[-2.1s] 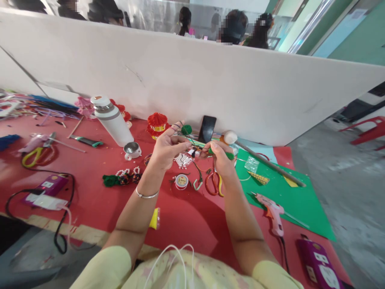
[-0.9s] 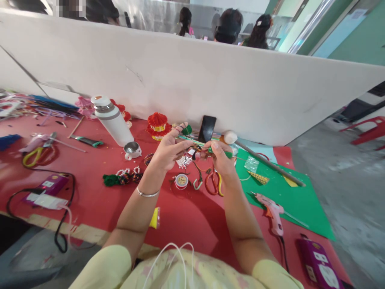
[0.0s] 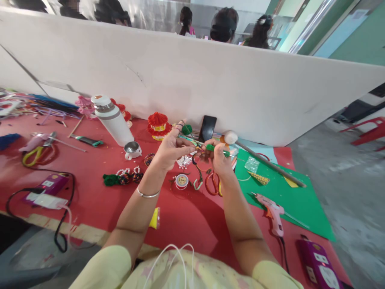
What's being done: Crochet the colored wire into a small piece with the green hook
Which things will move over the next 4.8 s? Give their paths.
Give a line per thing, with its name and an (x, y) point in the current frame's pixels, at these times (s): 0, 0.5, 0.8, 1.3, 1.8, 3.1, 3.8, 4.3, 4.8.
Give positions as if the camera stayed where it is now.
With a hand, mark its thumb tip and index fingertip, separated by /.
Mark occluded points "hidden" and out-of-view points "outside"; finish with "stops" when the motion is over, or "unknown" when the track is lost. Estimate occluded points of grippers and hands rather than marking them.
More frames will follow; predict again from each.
green crochet hook: (217, 150) (219, 154) (218, 159) (243, 153) (275, 154) (250, 156) (243, 153) (246, 152) (243, 156)
colored wire crochet piece: (199, 150) (200, 155) (199, 162) (217, 156) (233, 149) (228, 159) (220, 155) (223, 153) (219, 155)
right hand: (219, 142)/(202, 149) (224, 147)/(203, 156) (223, 151)/(207, 167) (255, 136)/(228, 150) (295, 137)/(254, 146) (255, 140)/(232, 151) (244, 138)/(228, 149) (249, 137)/(231, 148) (246, 140)/(226, 149)

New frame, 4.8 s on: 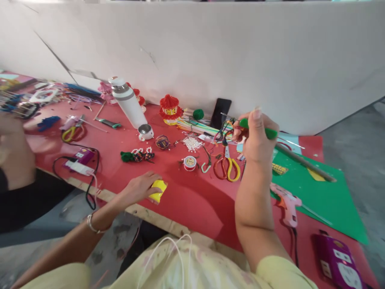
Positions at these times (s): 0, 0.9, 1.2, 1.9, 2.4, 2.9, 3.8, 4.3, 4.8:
green crochet hook: (254, 128) (250, 124) (242, 126) (243, 127) (236, 129) (243, 125) (245, 127) (243, 128) (237, 124)
colored wire crochet piece: (227, 128) (224, 123) (216, 129) (217, 128) (213, 128) (221, 124) (218, 125) stops
left hand: (161, 189)/(163, 181) (215, 105)/(211, 119) (219, 127)/(218, 121) (213, 117)/(215, 107) (188, 97)/(201, 93) (218, 113)/(222, 111) (216, 123)/(218, 113) (216, 123)/(216, 113) (213, 121)/(214, 112)
right hand: (258, 107)/(236, 123) (253, 106)/(235, 122) (239, 110)/(227, 125) (240, 111)/(229, 124) (233, 113)/(222, 129) (241, 109)/(228, 125) (237, 115)/(228, 125) (234, 115)/(225, 126) (236, 114)/(222, 123)

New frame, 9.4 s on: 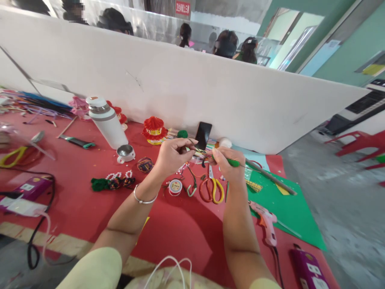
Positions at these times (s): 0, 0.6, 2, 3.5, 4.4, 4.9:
green crochet hook: (227, 161) (227, 161) (226, 158) (222, 154) (222, 154) (218, 157)
left hand: (195, 152)/(199, 146) (195, 151)/(198, 149) (203, 150)/(200, 143) (201, 151)/(201, 141) (201, 151)/(202, 142) (200, 150)/(199, 135)
right hand: (213, 149)/(208, 163) (211, 150)/(207, 163) (216, 147)/(207, 151) (204, 149)/(209, 149) (203, 150)/(209, 150) (202, 150)/(205, 150)

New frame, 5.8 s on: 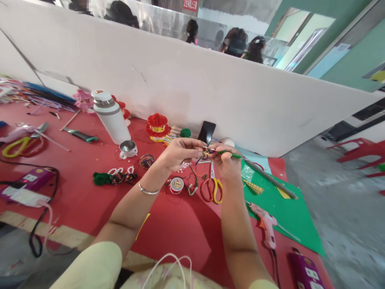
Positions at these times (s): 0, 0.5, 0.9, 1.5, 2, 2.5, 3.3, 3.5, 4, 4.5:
green crochet hook: (226, 154) (230, 158) (234, 159) (236, 160) (237, 161) (237, 161) (234, 163) (234, 162) stops
left hand: (207, 155)/(205, 147) (208, 159)/(206, 152) (210, 164)/(211, 154) (210, 160)/(209, 153) (208, 157)/(207, 151) (207, 153)/(206, 148) (206, 149)/(204, 141) stops
right hand: (223, 153)/(215, 150) (228, 159)/(219, 158) (229, 159)/(221, 158) (229, 160)/(221, 160) (225, 159)/(219, 161) (221, 157)/(216, 159) (214, 159)/(210, 155) (215, 159)/(210, 155) (217, 159)/(212, 157) (222, 156)/(215, 155)

